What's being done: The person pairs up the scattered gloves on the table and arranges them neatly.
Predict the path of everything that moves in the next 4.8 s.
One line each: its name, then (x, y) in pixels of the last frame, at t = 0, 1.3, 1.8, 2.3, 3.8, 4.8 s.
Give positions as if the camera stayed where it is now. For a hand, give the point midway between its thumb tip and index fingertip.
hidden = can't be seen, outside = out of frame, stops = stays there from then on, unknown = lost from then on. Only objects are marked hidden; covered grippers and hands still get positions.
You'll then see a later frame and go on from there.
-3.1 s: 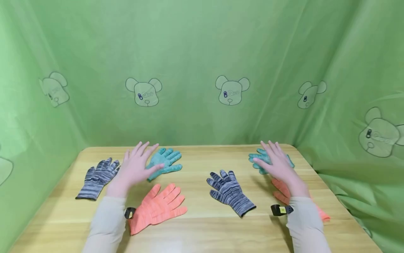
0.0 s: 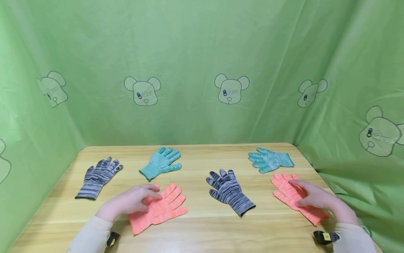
orange knit glove: (158, 210) (166, 205) (168, 204) (173, 202) (178, 202) (178, 201)
orange knit glove: (297, 197) hidden hidden (292, 195) (290, 192) (289, 190)
left hand: (166, 202) (173, 199) (174, 200) (179, 198) stops

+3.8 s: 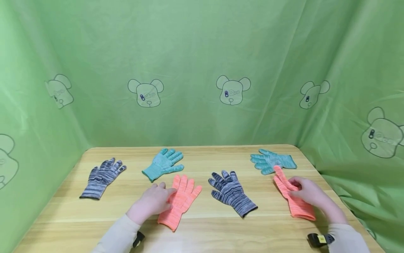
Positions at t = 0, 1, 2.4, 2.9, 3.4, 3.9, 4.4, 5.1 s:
orange knit glove: (293, 194) (291, 191) (292, 191) (292, 191) (290, 190) (289, 186) (284, 180) (273, 174)
right hand: (296, 187) (294, 185) (294, 184) (294, 184) (292, 183) (293, 179) (287, 173) (277, 166)

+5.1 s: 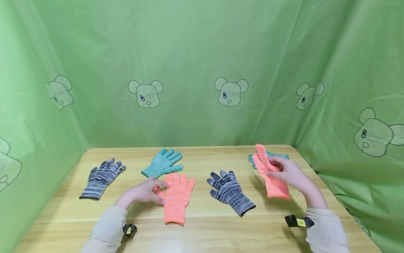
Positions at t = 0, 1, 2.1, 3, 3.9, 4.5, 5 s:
orange knit glove: (270, 174) (247, 168) (228, 170) (214, 173) (202, 176) (194, 178) (191, 177)
right hand: (274, 165) (252, 162) (232, 165) (219, 168) (207, 170) (200, 172) (197, 172)

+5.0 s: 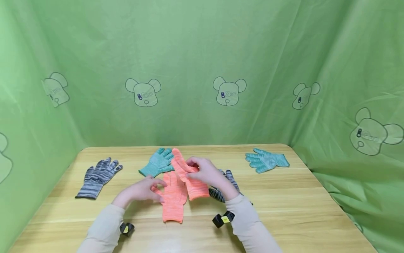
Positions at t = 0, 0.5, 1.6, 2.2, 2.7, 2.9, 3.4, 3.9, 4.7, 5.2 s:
orange knit glove: (189, 176) (189, 176) (182, 180) (181, 182) (179, 181) (178, 181) stops
left hand: (176, 191) (176, 184) (181, 178) (182, 176) (179, 173) (178, 172) (177, 172) stops
right hand: (195, 170) (194, 171) (188, 173) (185, 176) (185, 175) (185, 174) (188, 172) (188, 173) (192, 169) (192, 171)

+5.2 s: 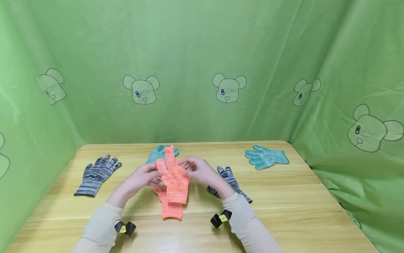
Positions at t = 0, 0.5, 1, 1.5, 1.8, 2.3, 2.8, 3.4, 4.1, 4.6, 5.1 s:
orange knit glove: (175, 179) (173, 188) (171, 190) stops
left hand: (174, 171) (172, 180) (170, 182) (170, 183) (170, 182) (169, 182) (169, 182) (169, 182) (165, 180) stops
right hand: (191, 169) (189, 177) (187, 180) (186, 182) (186, 182) (185, 180) (184, 180) (189, 182) (195, 173) (193, 180) (189, 186)

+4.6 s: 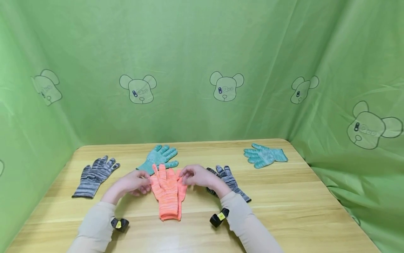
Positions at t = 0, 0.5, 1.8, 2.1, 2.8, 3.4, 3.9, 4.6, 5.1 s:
left hand: (162, 182) (163, 182) (166, 187) stops
right hand: (191, 179) (187, 186) (190, 191) (190, 190) (189, 190) (189, 190) (191, 189) (199, 179) (203, 172)

